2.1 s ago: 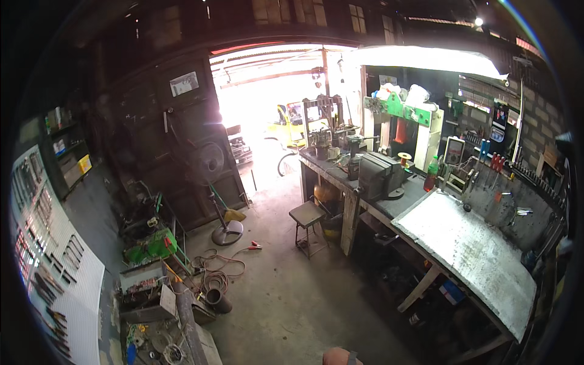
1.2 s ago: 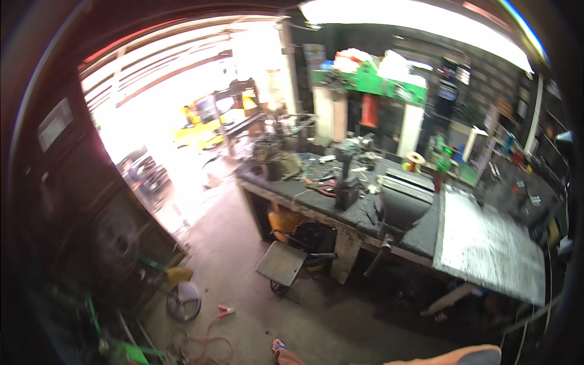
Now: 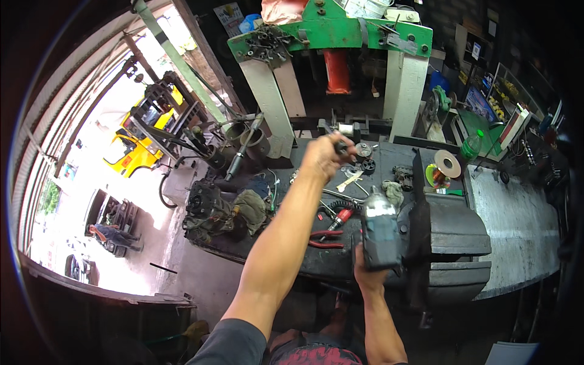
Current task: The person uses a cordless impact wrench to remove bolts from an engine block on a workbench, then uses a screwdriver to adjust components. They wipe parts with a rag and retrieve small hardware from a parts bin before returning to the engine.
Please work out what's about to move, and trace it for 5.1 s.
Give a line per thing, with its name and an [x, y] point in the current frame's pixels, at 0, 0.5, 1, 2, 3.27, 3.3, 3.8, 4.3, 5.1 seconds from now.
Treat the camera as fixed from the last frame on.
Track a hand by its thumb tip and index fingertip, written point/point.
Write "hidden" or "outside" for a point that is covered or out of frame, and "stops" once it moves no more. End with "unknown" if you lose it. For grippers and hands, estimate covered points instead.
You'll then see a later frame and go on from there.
cordless impact wrench: [381, 233] [425, 295] [397, 317] [276, 361] [230, 305] [231, 305] [226, 301] [238, 303] [238, 305]
long socket extension: hidden hidden hidden [225, 339] [239, 256] [240, 256] [234, 253] [245, 252] [245, 258]
left hand: [339, 133]/[346, 141] [328, 193]/[324, 189] [313, 199]/[311, 197] [223, 338]/[223, 334] [183, 233]/[181, 222] [182, 225]/[180, 213] [205, 236]/[215, 196] [217, 228]/[210, 196] [224, 236]/[230, 237]
right hand: [356, 244]/[363, 237] [406, 303]/[407, 296] [384, 345]/[388, 335] [264, 364]/[266, 350] [220, 295]/[228, 290] [220, 294]/[230, 288] [215, 290]/[226, 284] [227, 290]/[235, 288] [230, 296]/[232, 294]

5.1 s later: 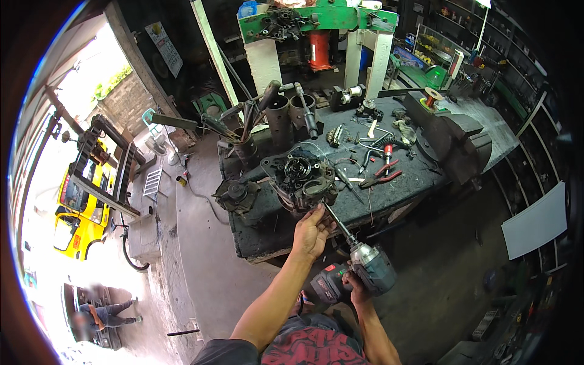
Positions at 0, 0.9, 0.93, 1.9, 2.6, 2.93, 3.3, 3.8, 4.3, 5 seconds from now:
cordless impact wrench: [364, 272] [380, 286] [380, 286] [363, 276] [358, 274] [354, 276] [357, 276] [354, 280] [354, 278] [368, 277]
long socket extension: [339, 224] [356, 239] [355, 240] [334, 230] [332, 225] [329, 226] [330, 225] [331, 228] [331, 227] [362, 208]
left hand: [318, 207]/[324, 205] [294, 241]/[288, 234] [299, 239]/[296, 231] [290, 224]/[294, 223] [309, 209]/[318, 206] [308, 210]/[317, 207] [307, 209]/[318, 206] [307, 206]/[319, 206] [308, 206]/[320, 206] [326, 195]/[336, 196]
right hand: [348, 272]/[345, 271] [366, 288]/[368, 276] [365, 288]/[367, 276] [345, 282]/[347, 270] [341, 277]/[341, 266] [335, 278]/[335, 270] [338, 278]/[339, 278] [338, 280]/[338, 274] [337, 280]/[340, 272] [362, 268]/[361, 264]

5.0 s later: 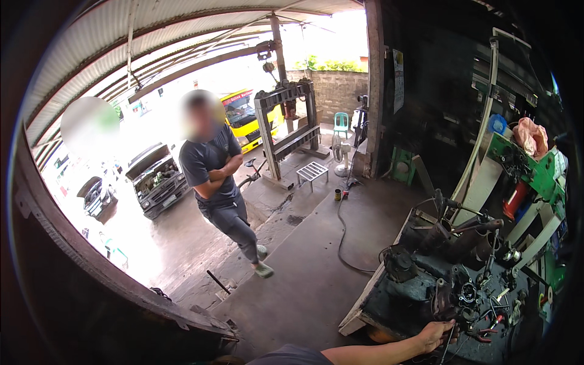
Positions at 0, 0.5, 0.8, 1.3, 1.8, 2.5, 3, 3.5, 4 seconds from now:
cordless impact wrench: outside outside outside outside outside outside outside outside [522, 338]
long socket extension: [448, 345] [434, 358] [423, 346] [430, 340] [440, 347] [454, 362] [465, 362] [527, 333] [540, 299]
left hand: [454, 319]/[457, 325] [438, 334]/[439, 335] [416, 325]/[420, 326] [412, 323]/[415, 323] [394, 304]/[396, 299] [441, 320]/[443, 325] [430, 330]/[433, 333] [382, 299]/[372, 301] [429, 338]/[427, 332]
right hand: outside outside outside outside outside outside outside outside [518, 338]/[526, 330]

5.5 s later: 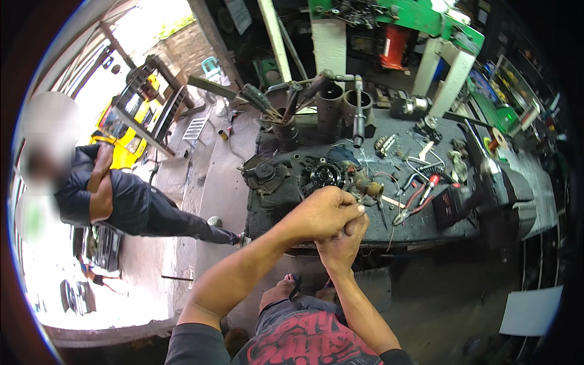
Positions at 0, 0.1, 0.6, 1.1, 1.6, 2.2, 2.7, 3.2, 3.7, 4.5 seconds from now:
metal bracket with cable and plug: hidden hidden [338, 207] [337, 207] [340, 208] [339, 213] [341, 218] [357, 215] [355, 217] [352, 226]
left hand: [362, 209]/[357, 224] [353, 213]/[351, 211] [291, 222]/[288, 215] [311, 220]/[297, 193] [323, 213]/[306, 180] [318, 215]/[308, 181] [324, 220]/[308, 179] [325, 221]/[307, 179] [317, 222]/[306, 181] [312, 217]/[305, 189]
right hand: [317, 224]/[348, 206] [314, 219]/[350, 205] [315, 213]/[352, 209] [320, 214]/[354, 208] [322, 217]/[357, 207] [323, 224]/[358, 209] [327, 230]/[356, 213] [350, 241]/[366, 203] [342, 244]/[355, 205] [331, 250]/[354, 206]

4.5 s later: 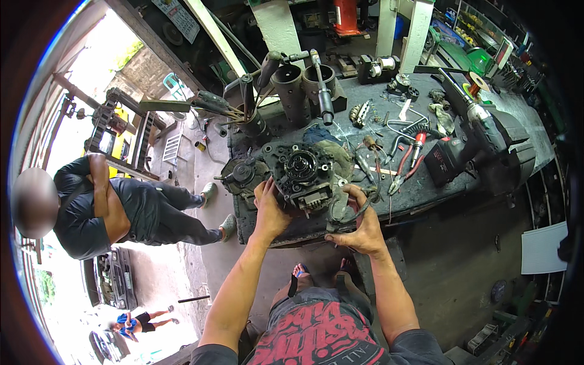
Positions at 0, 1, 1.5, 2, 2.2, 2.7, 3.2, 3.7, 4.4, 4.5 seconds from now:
metal bracket with cable and plug: [343, 210] [347, 208] [362, 215] [371, 183] [360, 182] [337, 218] stops
left hand: [301, 208]/[287, 181] [325, 191]/[315, 188] [332, 190]/[321, 182] [306, 222]/[299, 210] [276, 252]/[272, 240] [301, 243]/[331, 244] [386, 253]/[385, 239] [347, 281]/[353, 273] [313, 215]/[282, 179] [313, 214]/[284, 178]
right hand: [328, 240]/[341, 187] [312, 231]/[335, 185] [334, 236]/[353, 198] [354, 191]/[360, 172] [345, 196]/[354, 175] [395, 244]/[384, 239] [451, 237]/[435, 222] [405, 244]/[405, 244] [351, 175]/[348, 183] [351, 175]/[347, 181]

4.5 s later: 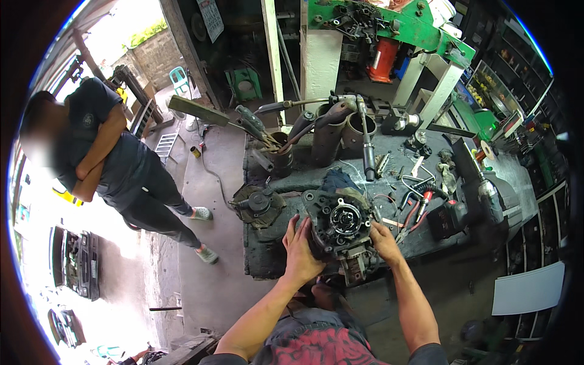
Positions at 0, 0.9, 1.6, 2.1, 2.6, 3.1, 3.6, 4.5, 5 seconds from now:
metal bracket with cable and plug: [357, 266] [381, 266] [365, 238] [365, 236] [365, 236] [365, 236] [365, 236] hidden hidden
left hand: [330, 257]/[310, 219] [350, 253]/[333, 238] [335, 251]/[311, 236] [218, 272]/[224, 273] [251, 283]/[245, 277] [250, 298]/[245, 298] [250, 294]/[251, 296] [354, 312]/[353, 297] [423, 344]/[418, 338]
right hand: [367, 224]/[360, 228] [380, 230]/[375, 245] [381, 219]/[385, 240] [396, 329]/[397, 330] [384, 306]/[390, 299] [370, 330]/[372, 328] [399, 263]/[399, 263] [395, 326]/[385, 322] outside/[460, 359]

